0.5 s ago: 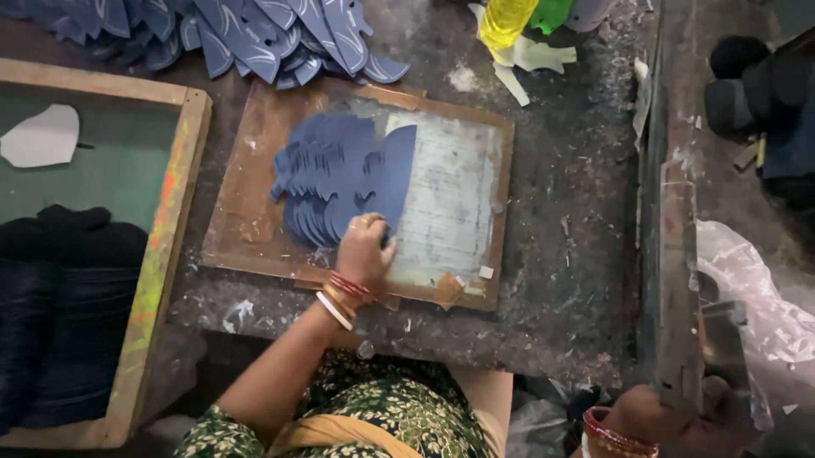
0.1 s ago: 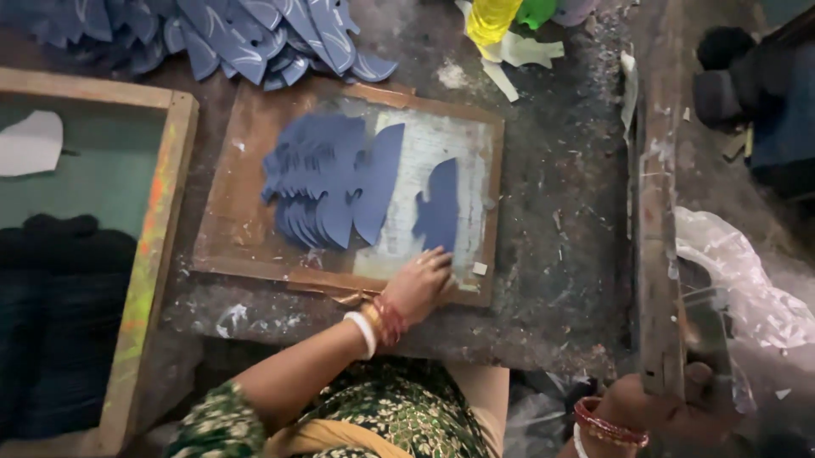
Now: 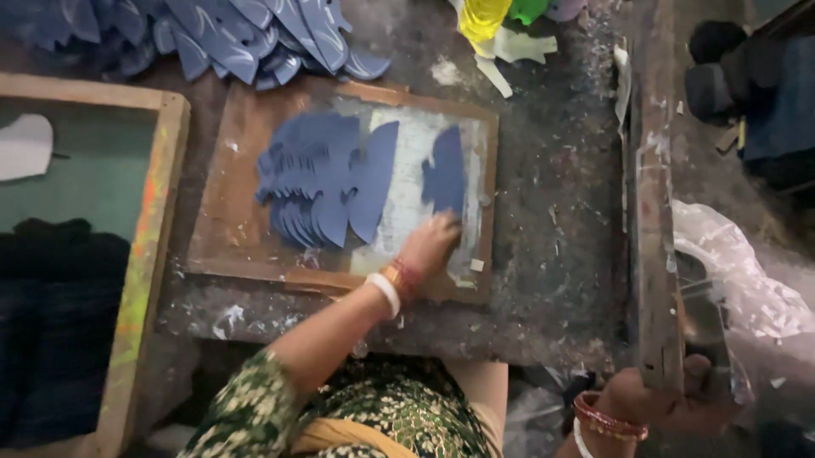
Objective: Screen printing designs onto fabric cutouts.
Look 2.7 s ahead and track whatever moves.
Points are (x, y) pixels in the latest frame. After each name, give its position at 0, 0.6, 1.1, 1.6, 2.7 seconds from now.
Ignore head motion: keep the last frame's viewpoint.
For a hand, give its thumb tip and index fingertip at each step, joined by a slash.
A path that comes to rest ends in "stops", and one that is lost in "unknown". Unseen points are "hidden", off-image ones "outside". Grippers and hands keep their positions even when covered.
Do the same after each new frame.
blue fabric cutout: (444, 173) (457, 200) hidden hidden hidden
wooden printing screen with white ink: (655, 193) (648, 202) (541, 184) (529, 185) (527, 179)
small flat squeegee: (707, 331) (699, 332) (496, 289) (517, 273) (490, 287)
left hand: (456, 240)/(461, 230) (453, 275)/(466, 263) (420, 292)/(425, 298) (417, 324)/(395, 310) (436, 332)/(409, 314)
right hand: (700, 368)/(721, 370) (692, 352)/(699, 344) (518, 305)/(522, 292) (514, 283)/(519, 267) (496, 307)/(500, 291)

